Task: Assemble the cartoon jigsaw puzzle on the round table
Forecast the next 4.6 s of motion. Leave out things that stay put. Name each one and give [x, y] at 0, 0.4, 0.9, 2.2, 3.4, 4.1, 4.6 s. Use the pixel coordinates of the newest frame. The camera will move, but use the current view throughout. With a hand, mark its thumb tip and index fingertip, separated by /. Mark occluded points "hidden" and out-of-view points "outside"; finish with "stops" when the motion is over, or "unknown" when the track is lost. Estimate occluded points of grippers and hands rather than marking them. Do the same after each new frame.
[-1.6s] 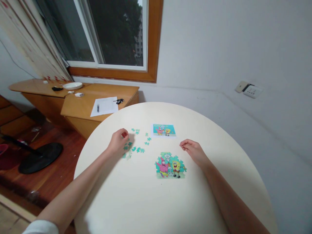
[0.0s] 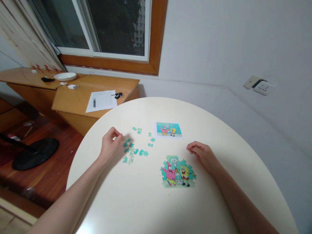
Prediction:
left hand: [121, 135]/[119, 137] [119, 136]/[116, 140] [121, 137]/[118, 138] [125, 137]/[114, 140] [130, 146]/[132, 144] [129, 146]/[131, 145] [130, 147]/[130, 147]

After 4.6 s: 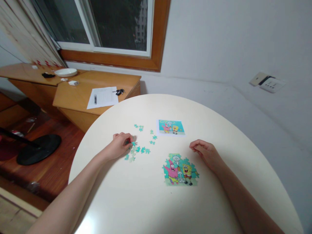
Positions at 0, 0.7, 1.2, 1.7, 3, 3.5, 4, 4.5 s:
small turquoise puzzle piece: hidden hidden hidden [134, 139] [125, 138] [124, 154] [152, 162] [168, 183]
left hand: [131, 144]/[132, 145] [133, 143]/[134, 142] [132, 144]/[132, 142] [132, 141]/[133, 141] [123, 137]/[127, 136] [122, 152]/[123, 151] [154, 161]/[152, 158] [174, 186]/[168, 179]
right hand: [192, 146]/[191, 147] [192, 146]/[191, 147] [193, 146]/[191, 147] [192, 146]/[190, 147] [177, 155]/[175, 153] [177, 175]/[175, 169] [178, 179]/[175, 175] [191, 175]/[183, 169]

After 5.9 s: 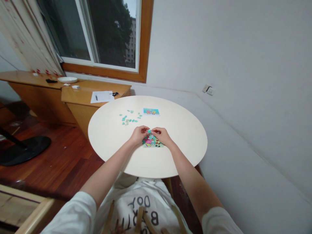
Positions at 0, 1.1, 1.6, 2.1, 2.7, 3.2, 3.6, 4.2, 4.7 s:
small turquoise puzzle piece: [150, 132] [158, 128] [164, 126] [166, 125] [160, 127] [153, 133] [153, 134] [144, 132] [143, 139]
left hand: [151, 134]/[150, 131] [149, 134]/[150, 131] [148, 133]/[150, 131] [145, 131]/[148, 130] [146, 129]/[146, 128] [153, 135]/[154, 131] [151, 135]/[153, 133] [143, 134]/[143, 131] [142, 141]/[142, 138]
right hand: [151, 132]/[150, 133] [156, 129]/[157, 130] [163, 125]/[166, 128] [166, 124]/[167, 122] [159, 127]/[159, 125] [153, 133]/[154, 132] [152, 134]/[153, 132] [154, 131]/[155, 130] [154, 131]/[156, 130]

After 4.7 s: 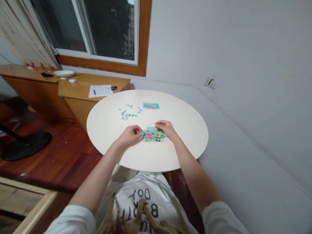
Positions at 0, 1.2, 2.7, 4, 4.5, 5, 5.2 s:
right hand: [154, 126]/[156, 124] [154, 126]/[155, 125] [154, 126]/[155, 125] [154, 126]/[155, 125] [154, 126]/[155, 125] [161, 120]/[161, 120] [161, 120]/[161, 120]

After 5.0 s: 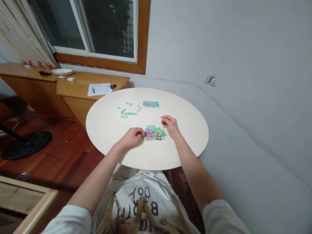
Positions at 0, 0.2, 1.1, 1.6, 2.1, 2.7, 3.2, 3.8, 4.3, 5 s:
small teal puzzle piece: [133, 114] [133, 114] [133, 114] [133, 114] [133, 114] [133, 114] [133, 114] [133, 114] [133, 114] [133, 120]
left hand: [138, 136]/[143, 137] [138, 135]/[143, 136] [134, 130]/[138, 127] [135, 130]/[138, 127] [135, 130]/[137, 126] [135, 130]/[137, 126] [135, 130]/[138, 127] [137, 122]/[135, 116] [133, 121]/[135, 120] [132, 121]/[133, 122]

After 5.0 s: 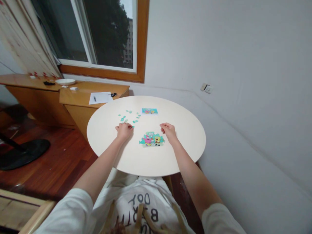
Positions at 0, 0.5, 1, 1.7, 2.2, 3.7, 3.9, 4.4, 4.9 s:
partly assembled cartoon jigsaw puzzle: [152, 140] [152, 140] [152, 140] [152, 140] [152, 140] [151, 136] [149, 134] [148, 133] [146, 132]
small teal puzzle piece: [133, 127] [135, 127] [142, 128] [146, 132] [164, 123] [162, 126] [161, 128] [158, 133] [157, 133]
left hand: [132, 128]/[132, 129] [132, 129]/[133, 128] [141, 128]/[139, 128] [146, 132]/[143, 131] [148, 139]/[146, 134] [149, 142]/[150, 132] [148, 139]/[148, 131] unknown
right hand: [160, 125]/[160, 126] [160, 125]/[160, 126] [155, 127]/[155, 129] [147, 131]/[148, 132] [164, 121]/[165, 124] [162, 124]/[162, 125] [159, 126]/[160, 127] [157, 131]/[156, 130] [156, 131]/[154, 131]

